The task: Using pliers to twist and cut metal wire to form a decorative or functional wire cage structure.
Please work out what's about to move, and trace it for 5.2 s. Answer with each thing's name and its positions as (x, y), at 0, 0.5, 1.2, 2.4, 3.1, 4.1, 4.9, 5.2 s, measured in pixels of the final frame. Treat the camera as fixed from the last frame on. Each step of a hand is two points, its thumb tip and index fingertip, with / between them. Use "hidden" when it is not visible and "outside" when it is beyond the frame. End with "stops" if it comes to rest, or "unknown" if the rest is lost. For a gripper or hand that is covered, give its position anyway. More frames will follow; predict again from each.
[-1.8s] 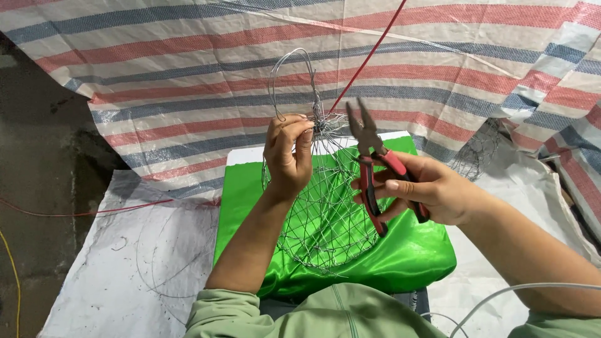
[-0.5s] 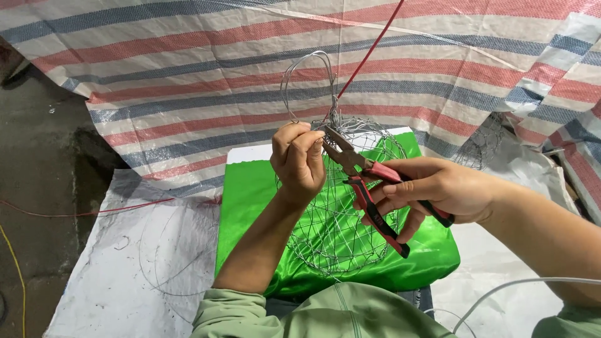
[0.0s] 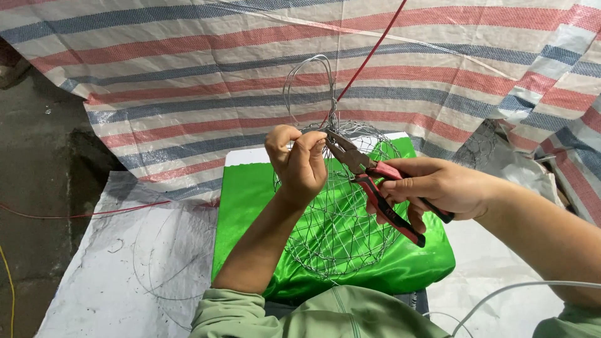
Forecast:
wire cage with hook: (340, 197) (337, 198) (335, 200) (335, 204) (338, 206) (337, 203) (328, 199) (318, 204)
red and black pliers: (374, 178) (371, 179) (369, 188) (384, 196) (396, 144) (382, 129) (389, 100) (382, 113)
left hand: (316, 140)/(320, 134) (324, 137)/(319, 139) (337, 162)/(334, 126) (335, 129)/(332, 127) (332, 126)/(330, 131) (332, 128)/(330, 129) (340, 131)/(329, 105) (333, 145)/(332, 120)
right hand: (387, 191)/(365, 188) (375, 182)/(367, 196) (376, 182)/(361, 207) (397, 209)/(362, 199) (397, 165)/(393, 129) (376, 146)/(373, 116) (397, 117)/(392, 74) (383, 128)/(383, 97)

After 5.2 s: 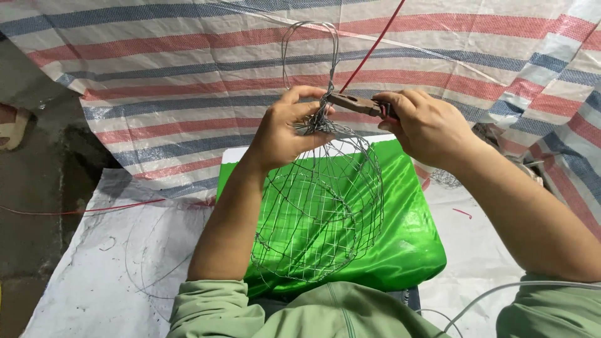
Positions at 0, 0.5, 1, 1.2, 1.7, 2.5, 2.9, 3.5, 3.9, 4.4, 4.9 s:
wire cage with hook: (317, 197) (311, 193) (302, 193) (303, 194) (307, 193) (308, 193) (308, 193) (305, 196) (306, 197) (305, 198) (301, 198)
red and black pliers: (380, 110) (352, 120) (338, 113) (338, 115) (335, 115) (334, 115) (332, 114) (346, 107) (365, 140) (342, 195) (346, 193)
left hand: (333, 139)/(333, 115) (317, 140)/(318, 124) (301, 140)/(303, 123) (286, 113)/(296, 129) (289, 106)/(286, 134) (288, 105)/(300, 121) (285, 109)/(292, 130) (266, 115)/(286, 96) (298, 154)/(283, 130) (299, 147)/(286, 130) (294, 152)/(286, 132)
right hand: (381, 125)/(382, 94) (346, 134)/(344, 108) (344, 132)/(343, 120) (343, 135)/(343, 120) (338, 135)/(346, 131) (333, 131)/(325, 101) (334, 130)/(335, 118) (350, 127)/(348, 110) (368, 159)/(364, 137) (344, 205)/(322, 202) (354, 201)/(324, 198)

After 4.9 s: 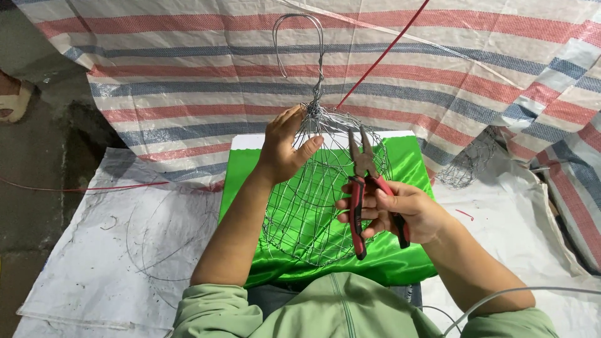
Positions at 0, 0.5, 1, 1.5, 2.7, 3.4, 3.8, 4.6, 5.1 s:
wire cage with hook: (321, 186) (321, 183) (320, 185) (321, 180) (320, 180) (330, 149) (336, 156) stops
red and black pliers: (370, 184) (403, 189) (390, 208) (388, 203) (385, 205) (393, 155) (399, 175) (407, 222) (395, 219)
left hand: (318, 139)/(309, 119) (295, 176)/(276, 134) (289, 176)/(276, 135) (295, 203)/(267, 153) (277, 193)/(268, 154) (304, 167)/(283, 132) (290, 180)/(302, 151) (305, 199)/(293, 195) (307, 195)/(272, 168)
right hand: (379, 192)/(346, 188) (409, 202)/(383, 186) (391, 217)/(373, 205) (371, 215)/(371, 215) (378, 216)/(369, 209) (385, 162)/(389, 162) (388, 180)/(390, 180) (396, 222)/(402, 228) (387, 223)/(400, 218)

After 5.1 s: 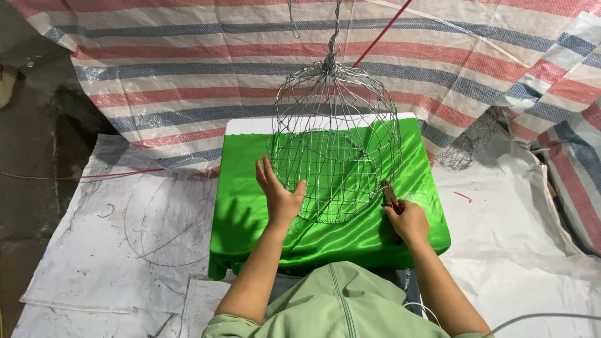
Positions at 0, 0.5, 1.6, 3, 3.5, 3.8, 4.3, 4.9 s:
wire cage with hook: (333, 144) (329, 145) (330, 142) (324, 143) (325, 138) (330, 147) (327, 107) (359, 110)
left hand: (303, 183)/(266, 156) (298, 192)/(268, 155) (291, 206)/(283, 197) (259, 113)/(264, 130) (266, 106)/(272, 114) (266, 122)/(268, 130) (248, 83)/(256, 95) (247, 147)/(240, 140)
right hand: (384, 209)/(397, 203) (363, 192)/(391, 163) (371, 196)/(380, 188) (405, 136)/(398, 139) (400, 122)/(389, 123) (403, 117)/(392, 125) (402, 86)/(398, 94) (426, 108)/(420, 111)

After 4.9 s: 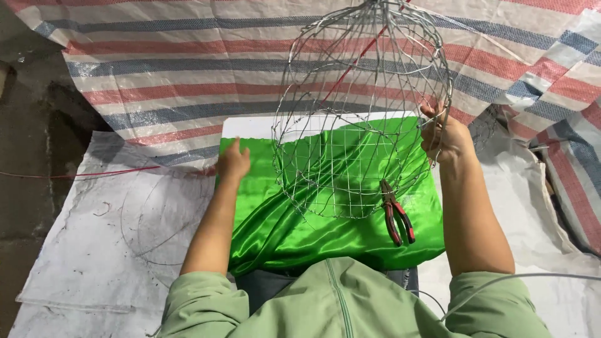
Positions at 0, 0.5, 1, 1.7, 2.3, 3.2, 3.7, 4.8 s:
wire cage with hook: (362, 111) (369, 110) (361, 111) (335, 141) (332, 133) (332, 133) (332, 133) (329, 140)
green satin cloth: (326, 195) (325, 186) (320, 182) (320, 182) (321, 188) (319, 180) (328, 182) (328, 182)
left hand: (246, 148)/(238, 140) (257, 135)/(244, 126) (297, 142)/(293, 126) (249, 123)/(256, 115) (254, 148)/(249, 134) (260, 132)/(251, 122) (264, 114)/(262, 106) (276, 121)/(280, 133)
right hand: (430, 108)/(423, 111) (444, 105)/(429, 112) (437, 106)/(420, 112) (410, 127)/(397, 132) (397, 139)/(406, 127) (393, 119)/(404, 108) (422, 114)/(414, 116) (398, 128)/(397, 135)

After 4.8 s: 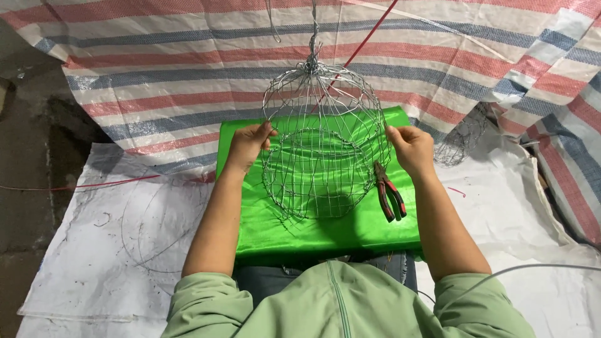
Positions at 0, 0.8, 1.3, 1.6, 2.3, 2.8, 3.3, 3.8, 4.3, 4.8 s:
left hand: (269, 123)/(273, 135) (293, 134)/(296, 147) (302, 143)/(299, 144) (303, 143)/(297, 145) (305, 144)/(295, 135) (302, 155)/(299, 153) (304, 155)/(301, 150) (321, 161)/(301, 145) (317, 155)/(301, 147) (320, 180)/(300, 162)
right hand: (387, 127)/(388, 134) (346, 141)/(331, 153) (345, 140)/(334, 156) (344, 144)/(328, 151) (331, 156)/(321, 152) (322, 159)/(326, 155) (319, 159)/(324, 154) (325, 156)/(323, 151) (347, 176)/(345, 156) (394, 191)/(399, 182)

